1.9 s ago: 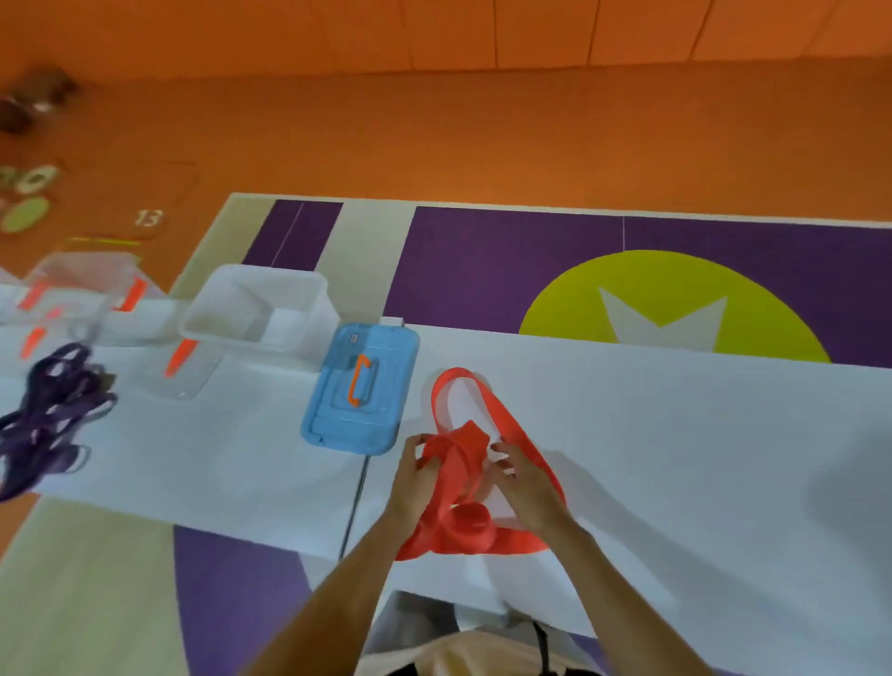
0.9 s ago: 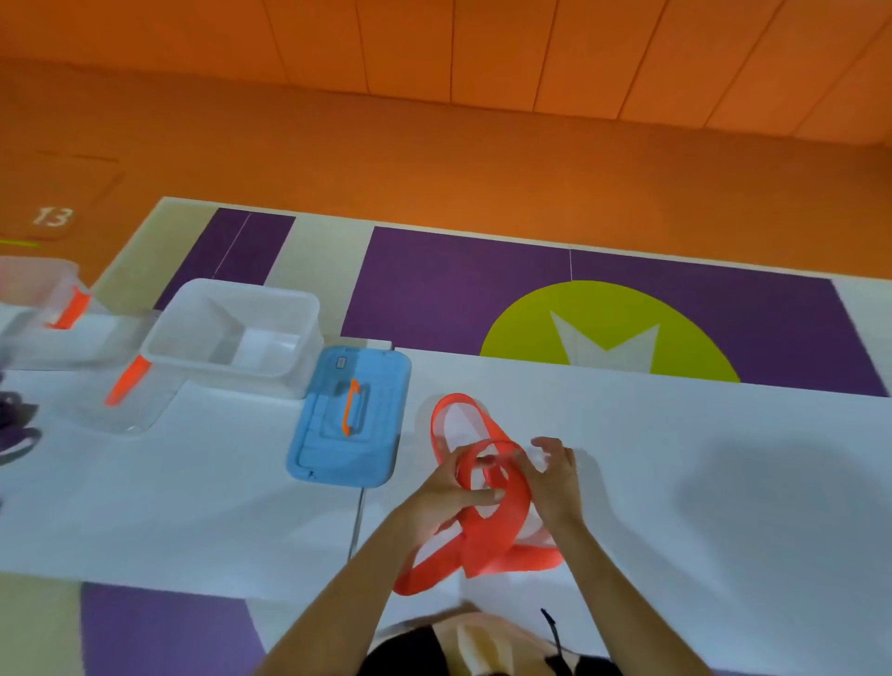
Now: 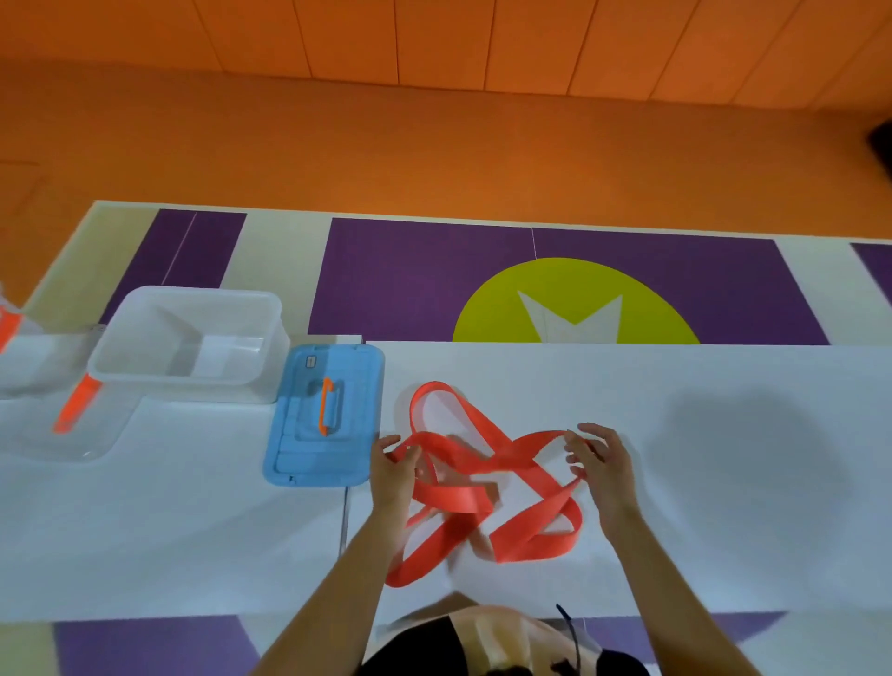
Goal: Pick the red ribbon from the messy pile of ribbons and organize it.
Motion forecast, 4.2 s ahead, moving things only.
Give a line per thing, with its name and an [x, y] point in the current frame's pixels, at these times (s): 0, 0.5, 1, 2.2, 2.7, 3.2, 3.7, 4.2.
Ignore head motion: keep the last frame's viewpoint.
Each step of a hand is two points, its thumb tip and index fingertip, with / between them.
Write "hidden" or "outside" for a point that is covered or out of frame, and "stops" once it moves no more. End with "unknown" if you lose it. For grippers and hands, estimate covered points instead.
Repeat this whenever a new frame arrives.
red ribbon: [474, 491] [488, 496] [511, 478] [132, 559] [72, 501] [120, 501] [121, 491] [138, 499]
left hand: [418, 448]/[402, 442] [443, 527]/[418, 503] [493, 517]/[476, 495] [164, 568]/[90, 510] [94, 518]/[40, 484] [77, 511]/[26, 475] [92, 494]/[93, 457] [98, 501]/[100, 466]
right hand: [567, 439]/[576, 435] [541, 504]/[545, 483] [530, 504]/[531, 483] [153, 545]/[170, 530] [107, 511]/[129, 502] [186, 483]/[197, 483] [199, 498]/[216, 467] [210, 532]/[224, 513]

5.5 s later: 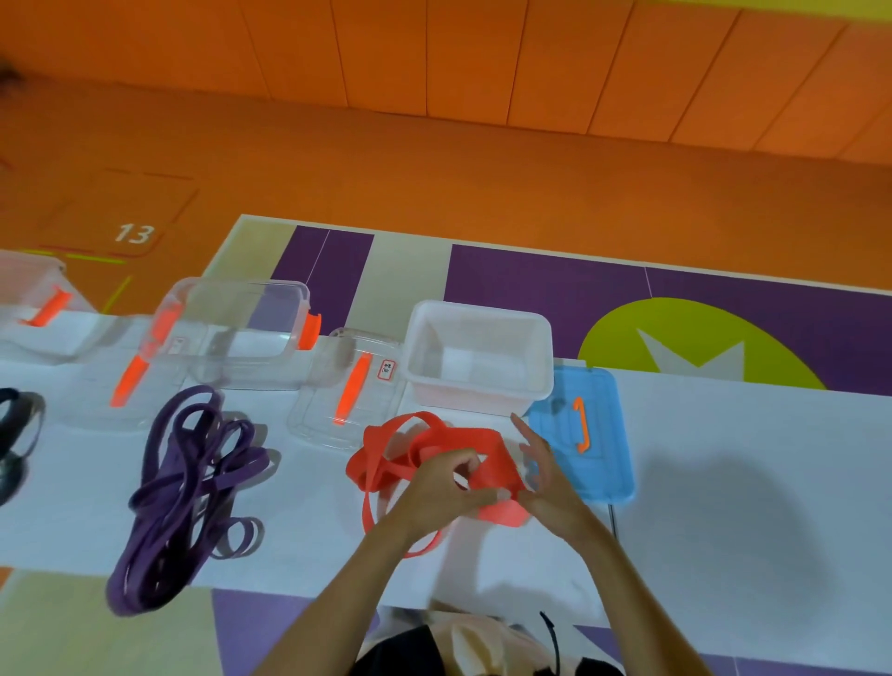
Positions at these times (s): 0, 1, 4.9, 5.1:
red ribbon: [439, 453] [440, 427] [465, 325] [449, 332]
left hand: [506, 496]/[474, 488] [494, 316]/[453, 292] [549, 136]/[508, 180] [515, 144]/[483, 166]
right hand: [514, 493]/[504, 424] [484, 336]/[486, 329] [551, 185]/[524, 193] [482, 342]/[465, 341]

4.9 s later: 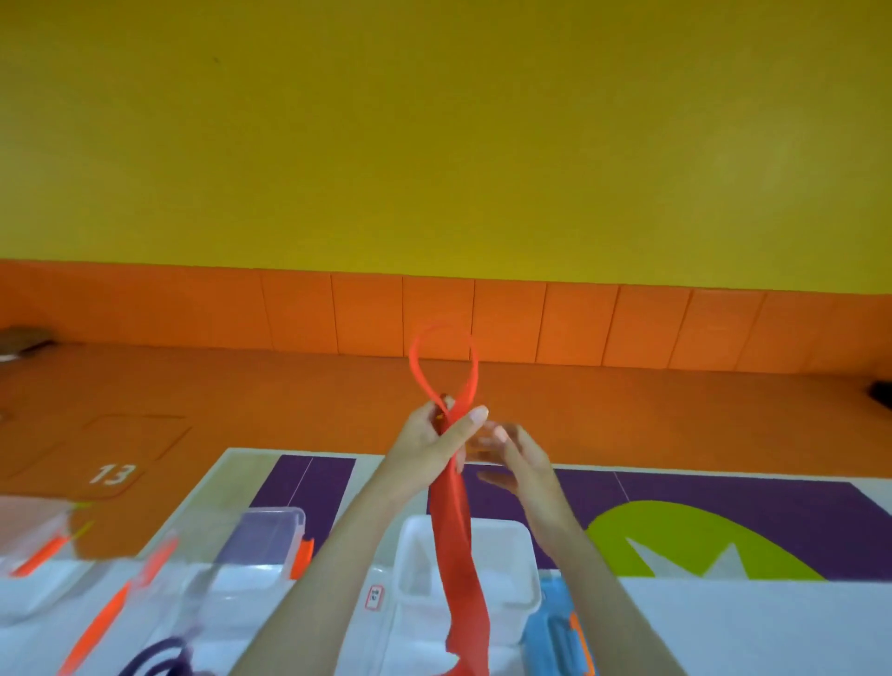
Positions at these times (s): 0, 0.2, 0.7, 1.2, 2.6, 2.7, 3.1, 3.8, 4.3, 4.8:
red ribbon: [453, 523] [441, 533] [421, 509] [383, 513] [387, 442] [375, 452] [361, 475] [356, 536] [371, 649] [417, 601]
left hand: [488, 406]/[470, 427] [471, 410]/[455, 419] [453, 361]/[445, 387] [400, 359]/[394, 405] unknown
right hand: [496, 427]/[482, 430] [466, 541]/[453, 546] [415, 590]/[445, 520] [387, 597]/[402, 596] [404, 500]/[401, 493] [394, 518]/[400, 519] [429, 543]/[422, 531] [411, 613]/[402, 601] [448, 501]/[439, 490] [445, 546]/[450, 525]

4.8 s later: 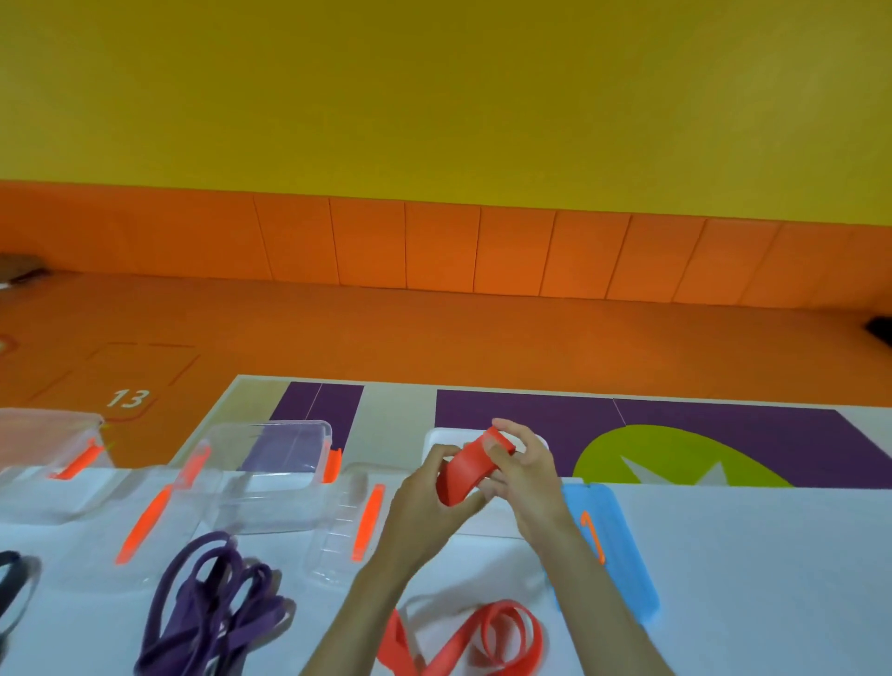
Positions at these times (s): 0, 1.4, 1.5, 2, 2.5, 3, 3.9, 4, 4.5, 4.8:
red ribbon: [464, 488] [466, 500] [462, 497] [446, 480] [456, 461] [465, 457] [475, 459] [467, 503] [467, 525] [473, 543]
left hand: [495, 489]/[468, 459] [487, 501]/[468, 466] [487, 501]/[466, 471] [465, 481]/[447, 451] [475, 460]/[463, 435] [485, 452]/[475, 427] [499, 459]/[479, 421] [501, 462]/[474, 427] [501, 463]/[479, 428] [500, 480]/[475, 452]
right hand: [487, 441]/[490, 424] [482, 473]/[498, 469] [479, 472]/[498, 471] [466, 449]/[483, 448] [482, 428]/[494, 429] [484, 417]/[480, 450] [493, 434]/[483, 442] [494, 434]/[492, 430] [516, 432]/[524, 444] [511, 441]/[505, 432]

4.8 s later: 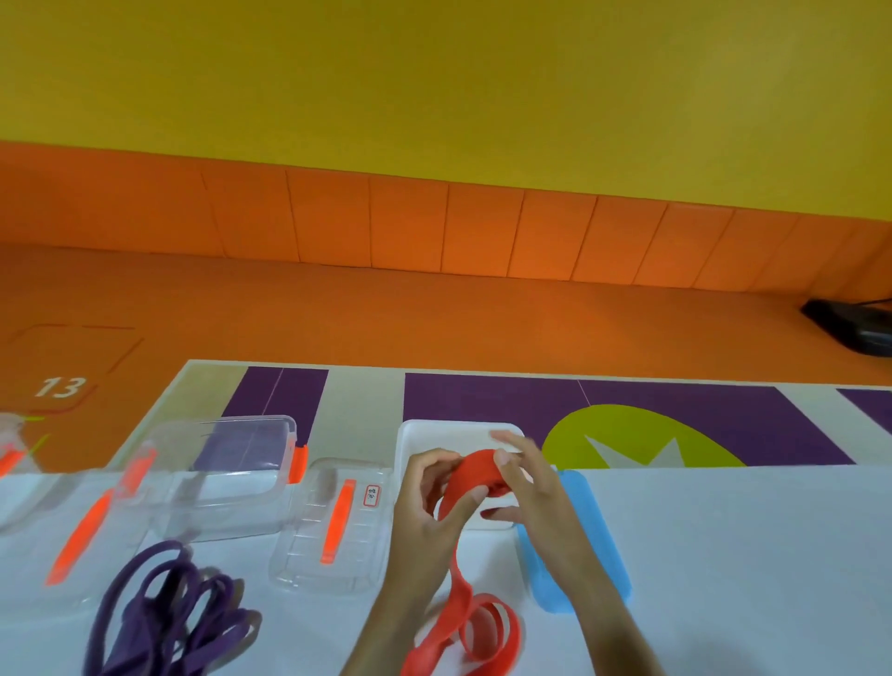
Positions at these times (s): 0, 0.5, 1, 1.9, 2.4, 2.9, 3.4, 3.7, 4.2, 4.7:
red ribbon: [457, 557] [433, 579] [437, 589] [455, 603] [470, 608] [473, 617] [462, 633] [442, 634] [450, 630] [441, 629]
left hand: [486, 488]/[457, 457] [455, 497]/[438, 492] [471, 508]/[445, 488] [491, 513]/[480, 483] [490, 518]/[486, 491] [500, 518]/[487, 491] [488, 536]/[470, 501] [485, 535]/[472, 500] [492, 522]/[464, 490] [477, 522]/[458, 489]
right hand: [496, 445]/[488, 433] [473, 496]/[467, 472] [478, 483]/[469, 469] [492, 505]/[491, 467] [504, 496]/[501, 455] [501, 510]/[503, 472] [484, 532]/[479, 487] [466, 512]/[477, 491] [487, 493]/[514, 498] [476, 492]/[476, 508]

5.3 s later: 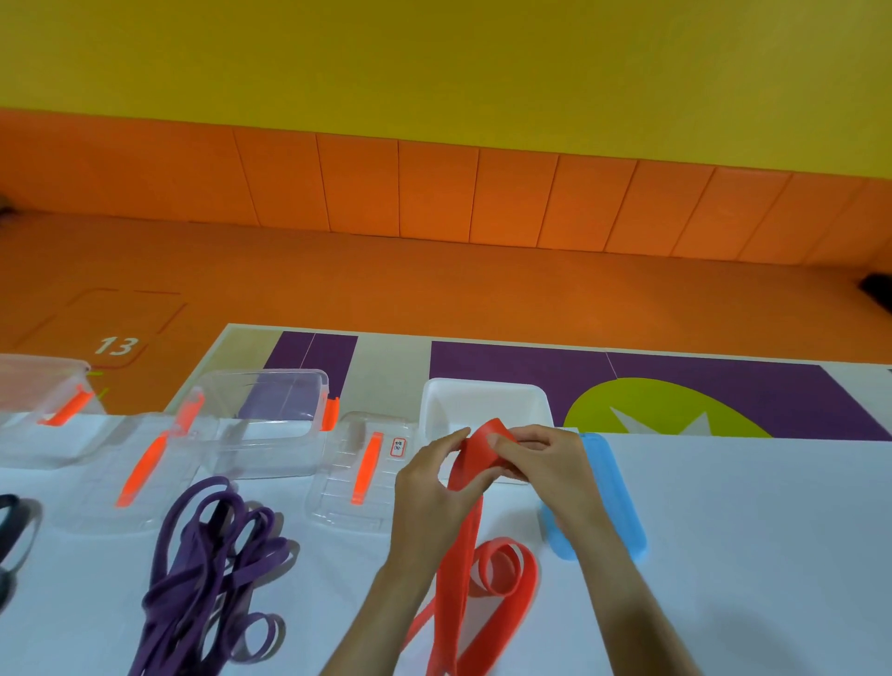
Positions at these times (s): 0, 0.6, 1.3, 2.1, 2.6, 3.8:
left hand: [503, 465]/[472, 427] [491, 456]/[475, 435] [507, 453]/[485, 423] [500, 466]/[486, 437] [505, 457]/[489, 429] [514, 443]/[495, 413]
right hand: [490, 439]/[496, 440] [477, 448]/[490, 446] [507, 428]/[511, 434] [479, 448]/[501, 430] [488, 436]/[498, 452] [512, 413]/[519, 425]

